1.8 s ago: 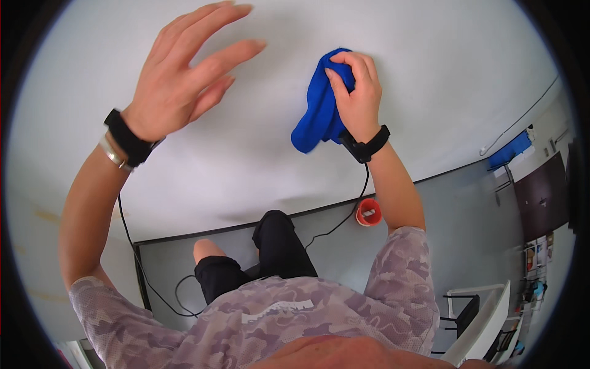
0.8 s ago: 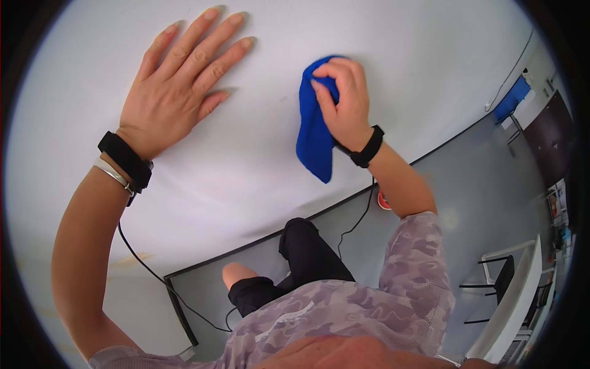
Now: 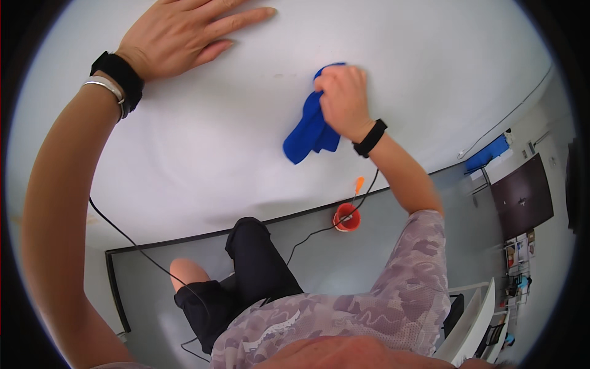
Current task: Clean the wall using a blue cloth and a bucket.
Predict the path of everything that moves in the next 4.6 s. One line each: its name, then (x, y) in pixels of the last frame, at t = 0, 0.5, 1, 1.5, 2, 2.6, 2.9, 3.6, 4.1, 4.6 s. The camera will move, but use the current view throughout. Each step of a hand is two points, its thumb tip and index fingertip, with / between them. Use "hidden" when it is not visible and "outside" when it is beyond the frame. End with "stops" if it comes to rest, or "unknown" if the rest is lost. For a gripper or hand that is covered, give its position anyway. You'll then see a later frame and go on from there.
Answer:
blue cloth: (312, 125) (334, 84) (332, 87) (323, 84) (318, 80) (333, 104) (326, 104) (325, 109) stops
left hand: (234, 41)/(269, 11) (252, 39)/(291, 8) (263, 41)/(300, 6) (252, 35)/outside (243, 31)/outside (255, 27)/outside unknown
right hand: (329, 85)/(320, 81) (373, 28)/(372, 19) (377, 27)/(378, 17) (372, 17)/(373, 8) (357, 14)/(361, 3) (352, 51)/(350, 41) (344, 41)/(350, 32) (336, 41)/(340, 37) (344, 37)/(351, 29) (342, 39)/(349, 31)

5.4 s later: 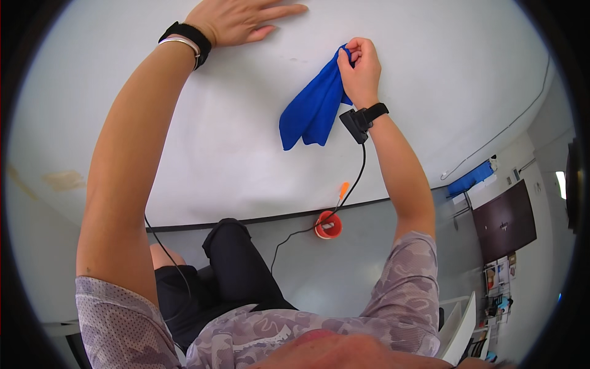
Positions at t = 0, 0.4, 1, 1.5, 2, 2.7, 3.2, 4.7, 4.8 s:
blue cloth: (316, 104) (315, 103) (307, 102) (308, 102) (304, 100) (232, 127) (206, 115) (212, 152) (189, 131)
right hand: (342, 50)/(349, 46) (340, 50)/(348, 43) (336, 46)/(341, 38) (337, 49)/(344, 40) (333, 44)/(338, 37) (255, 20)/(259, 13) outside outside outside

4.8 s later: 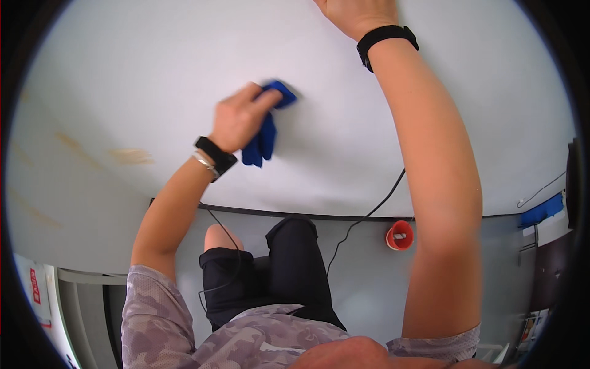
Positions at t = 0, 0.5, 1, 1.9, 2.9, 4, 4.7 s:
blue cloth: (265, 125) (280, 144) (166, 122) (225, 163) (263, 122) (361, 166) (323, 159)
left hand: (261, 101)/(276, 94) (274, 128)/(284, 116) (173, 117)/(164, 113) (227, 152)/(221, 149) (259, 105)/(254, 97) (233, 233)/(236, 235) (234, 217)/(238, 218)
right hand: outside outside outside outside (265, 129)/(278, 121) (379, 150)/(369, 148) (336, 136)/(330, 142)

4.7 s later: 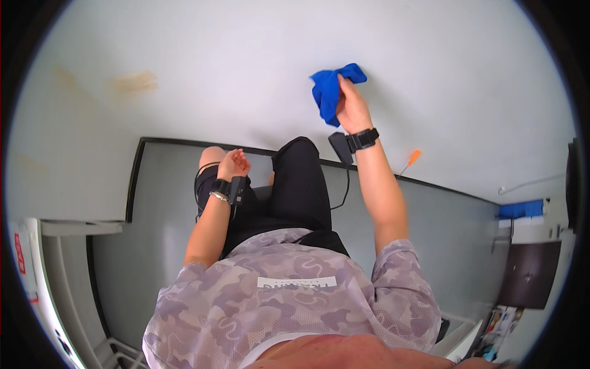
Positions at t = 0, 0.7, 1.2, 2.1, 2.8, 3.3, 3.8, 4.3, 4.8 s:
blue cloth: (329, 90) (263, 74) (276, 33) (272, 57) (308, 71) (309, 92) (318, 72) (330, 64) (324, 63)
left hand: (237, 147)/(240, 148) (247, 61)/(243, 61) (262, 12)/(247, 16) (264, 39)/(249, 44) (305, 61)/(291, 59) (298, 84)/(291, 81) (324, 54)/(325, 68) (333, 45)/(333, 57) (327, 42)/(325, 53)
right hand: (342, 74)/(336, 77) (326, 92)/(312, 96) (326, 109)/(332, 125) (331, 107)/(334, 122) (330, 106)/(316, 108) (326, 105)/(319, 108) (326, 105)/(319, 103) (332, 103)/(317, 97) (326, 105)/(314, 98)

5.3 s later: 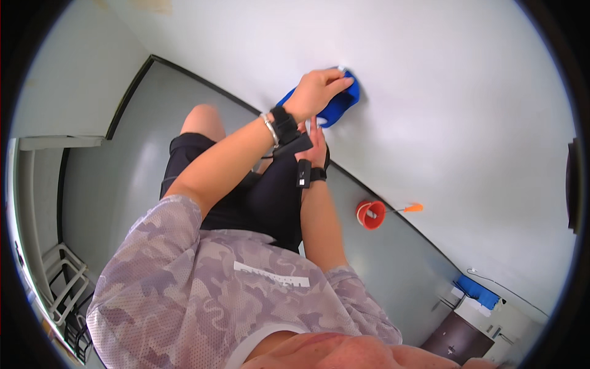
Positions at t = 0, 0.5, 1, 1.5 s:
blue cloth: (336, 100) (319, 77) (292, 69) (283, 66)
left hand: (351, 78)/(345, 86) (327, 46)/(328, 54) (295, 35)/(299, 41) (289, 32)/(294, 39)

